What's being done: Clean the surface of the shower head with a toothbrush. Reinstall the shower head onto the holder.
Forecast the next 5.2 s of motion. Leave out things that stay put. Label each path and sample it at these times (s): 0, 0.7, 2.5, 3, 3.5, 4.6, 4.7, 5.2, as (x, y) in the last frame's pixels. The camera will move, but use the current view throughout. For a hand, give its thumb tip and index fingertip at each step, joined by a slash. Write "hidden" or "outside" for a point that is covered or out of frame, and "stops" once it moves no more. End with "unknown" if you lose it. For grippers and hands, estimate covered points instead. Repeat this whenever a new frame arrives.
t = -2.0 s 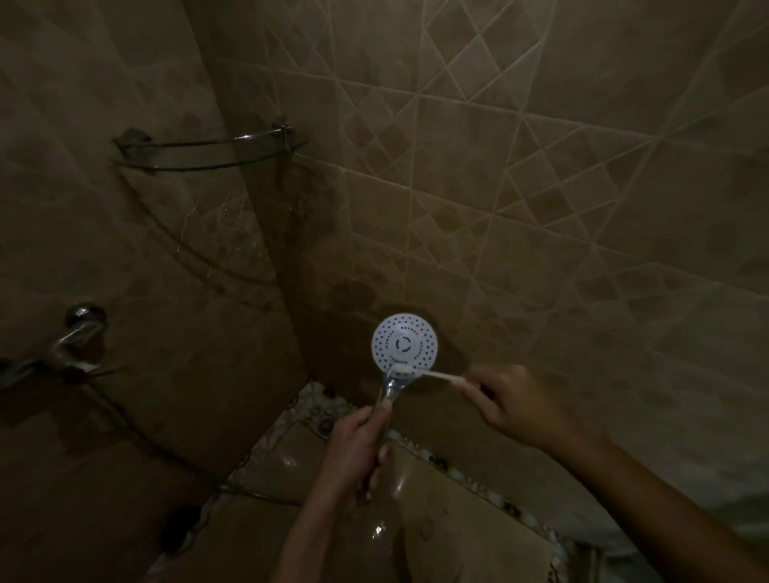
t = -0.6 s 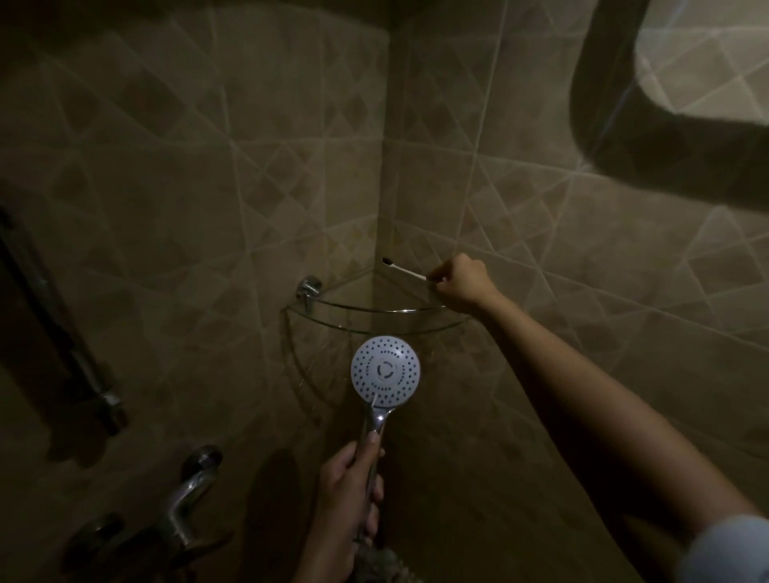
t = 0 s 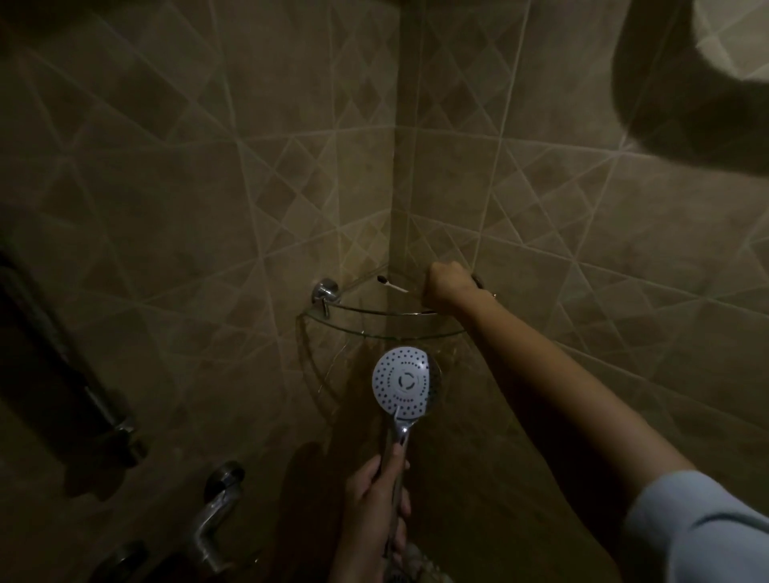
chrome handheld shower head: (402, 417) (432, 422) outside outside outside (421, 548) (424, 552) (460, 547)
white toothbrush: (402, 290) (426, 296) stops
chrome faucet lever: (238, 566) (238, 566) hidden hidden hidden (229, 558) (222, 561) (219, 572)
left hand: (398, 441)/(412, 467) (429, 451)/(444, 475) outside unknown
right hand: (431, 293)/(433, 289) (468, 306)/(472, 290) outside unknown

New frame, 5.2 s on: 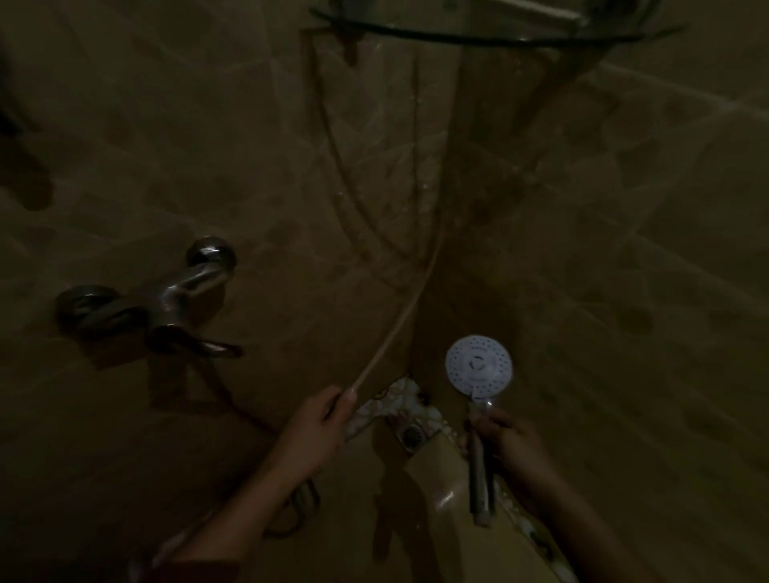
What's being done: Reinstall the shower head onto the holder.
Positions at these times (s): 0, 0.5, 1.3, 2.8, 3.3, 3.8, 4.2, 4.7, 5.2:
chrome handheld shower head: (479, 399) (496, 391) (505, 393) (506, 393) (500, 393) (492, 392) (494, 394) (446, 371) (433, 335)
flexible metal shower hose: (303, 511) (302, 433) (328, 399) (308, 408) (312, 402) (307, 403) (288, 415) (292, 482) (280, 494)
left hand: (352, 393)/(353, 419) (456, 397)/(444, 411) (497, 387)/(477, 402) (482, 377)/(466, 384) (493, 387)/(477, 395) (490, 391)/(476, 403) (424, 388)/(412, 402) (302, 347)/(289, 369) (294, 333)/(280, 356)
right hand: (471, 417)/(461, 423) (489, 404)/(483, 408) (497, 403)/(485, 406) (501, 405)/(493, 407) (495, 404)/(488, 407) (487, 409)/(484, 413) (490, 405)/(479, 407) (441, 377)/(431, 387) (429, 342)/(417, 353)

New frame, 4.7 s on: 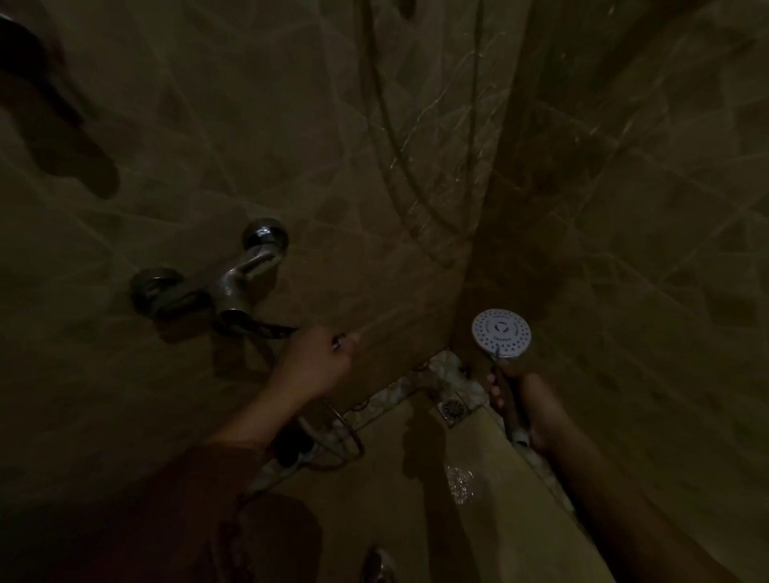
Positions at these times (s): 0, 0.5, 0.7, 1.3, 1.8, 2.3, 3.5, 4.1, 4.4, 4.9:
chrome handheld shower head: (503, 357) (493, 321) (515, 311) outside hidden hidden hidden hidden hidden hidden
flexible metal shower hose: (346, 454) (335, 461) (346, 423) (508, 439) outside hidden outside hidden outside hidden
left hand: (357, 330)/(343, 350) (348, 315)/(334, 336) (372, 305)/(357, 334) (582, 327)/(574, 351) outside unknown
right hand: (498, 363)/(487, 373) (488, 327)/(476, 339) (512, 319)/(495, 329) outside unknown

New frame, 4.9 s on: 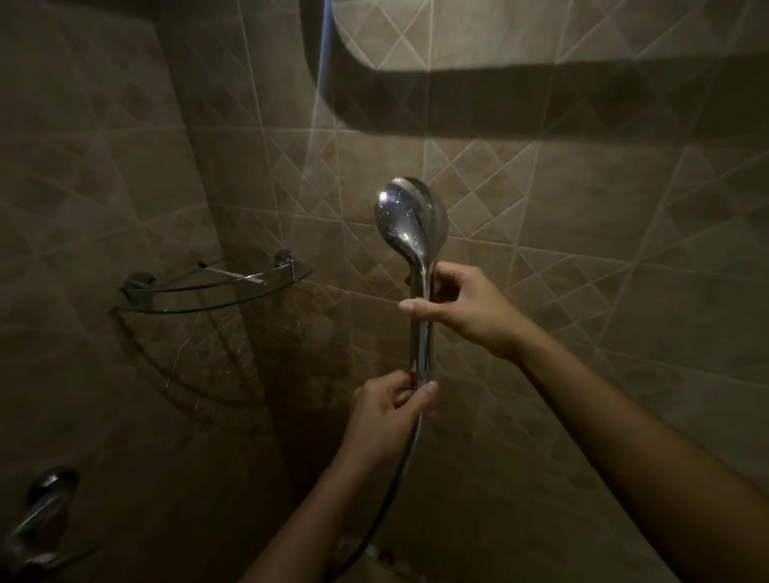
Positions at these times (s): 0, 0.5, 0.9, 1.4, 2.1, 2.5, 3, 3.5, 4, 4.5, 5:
chrome handheld shower head: (418, 255) (423, 258) (426, 270) (410, 282) (415, 289) (426, 288) (431, 296) (427, 300) (432, 303) (430, 297) (422, 300)
flexible metal shower hose: (382, 511) (381, 518) (377, 522) (388, 535) (381, 534) (386, 536) (381, 537) (385, 545) (386, 545) (394, 543) (392, 539)
left hand: (429, 385)/(433, 389) (419, 391)/(426, 386) (421, 397)/(425, 402) (425, 408)/(429, 417) (420, 414)/(422, 428) (421, 413)/(425, 427) (423, 420)/(426, 428) (424, 425)/(430, 434) (426, 426)/(428, 440) (428, 422)/(433, 433) (425, 417)/(431, 430)
right hand: (406, 304)/(412, 294) (400, 317)/(398, 292) (391, 334)/(413, 318) (398, 345)/(404, 331) (402, 357)/(408, 340) (408, 352)/(409, 328) (409, 354)/(413, 312) (408, 355)/(411, 329) (416, 361)/(412, 330) (423, 366)/(419, 333) (418, 360)/(415, 331)

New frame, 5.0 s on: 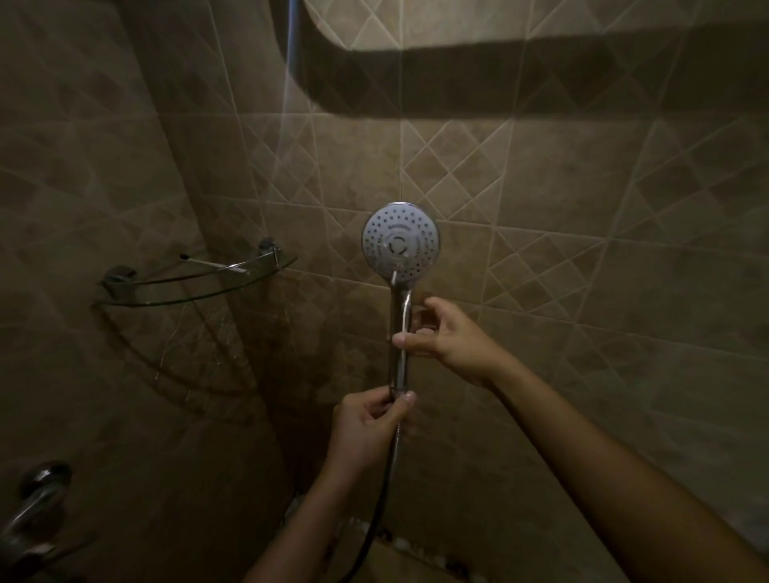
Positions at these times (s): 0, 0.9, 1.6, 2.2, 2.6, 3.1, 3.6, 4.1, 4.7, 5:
chrome handheld shower head: (401, 281) (384, 284) (386, 284) (394, 287) (398, 288) (402, 284) (425, 296) (376, 300) (331, 316) (306, 327)
flexible metal shower hose: (379, 511) (371, 511) (362, 516) (369, 513) (366, 515) (374, 517) (375, 546) (376, 565) (313, 572) (232, 581)
left hand: (409, 395)/(414, 407) (401, 396)/(404, 408) (398, 398)/(401, 408) (403, 401)/(406, 415) (401, 402)/(402, 418) (404, 405)/(409, 420) (419, 427)/(423, 447) (438, 445)/(401, 453) (372, 431)/(370, 431) (327, 438)/(327, 438)
right hand: (399, 340)/(396, 312) (377, 338)/(381, 329) (379, 334)/(380, 321) (389, 341)/(386, 320) (393, 342)/(383, 318) (385, 333)/(387, 325) (383, 340)/(388, 345) (339, 324)/(371, 354) (302, 334)/(319, 359) (280, 341)/(296, 364)

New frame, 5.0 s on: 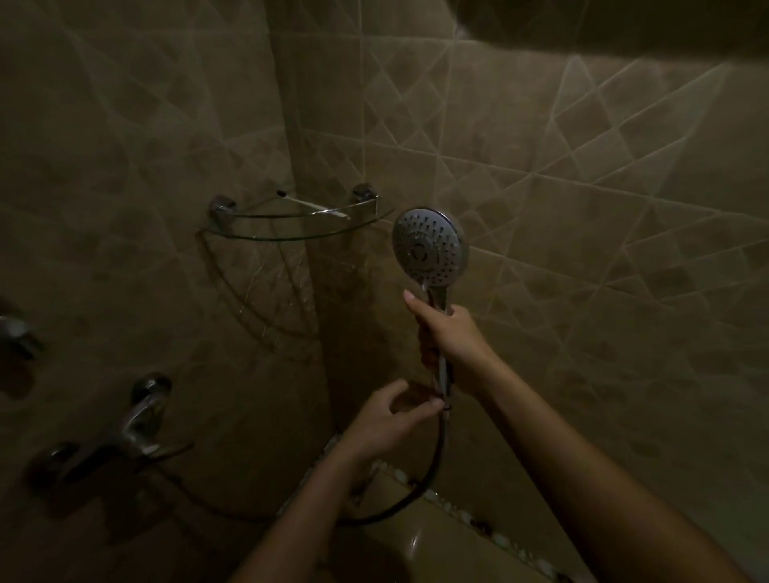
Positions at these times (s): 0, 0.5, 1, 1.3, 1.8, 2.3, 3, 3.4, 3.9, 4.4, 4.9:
chrome handheld shower head: (435, 285) (414, 324) (390, 365) (372, 374) (371, 380) (387, 389) (397, 385) (398, 383) (389, 375) (338, 312) (239, 151)
flexible metal shower hose: (361, 521) (383, 582) (366, 573) (339, 538) (330, 526) (331, 536) (332, 526) (328, 525) (328, 515) (279, 473) (245, 357)
left hand: (440, 400)/(436, 400) (295, 486)/(302, 493) (214, 497)/(226, 509) (193, 468)/(193, 465) (193, 441)/(191, 437) (187, 450)/(198, 447) (185, 450)/(194, 447) (187, 451)/(194, 448) (189, 443)/(196, 435) (321, 409)/(316, 395) unknown
right hand: (404, 296)/(421, 323) (405, 331)/(402, 344) (375, 377)/(384, 389) (360, 384)/(368, 394) (361, 390)/(366, 395) (376, 399)/(379, 400) (387, 400)/(389, 401) (386, 398)/(387, 398) (378, 386)/(379, 391) (316, 332)/(322, 332) (200, 194)/(188, 188)

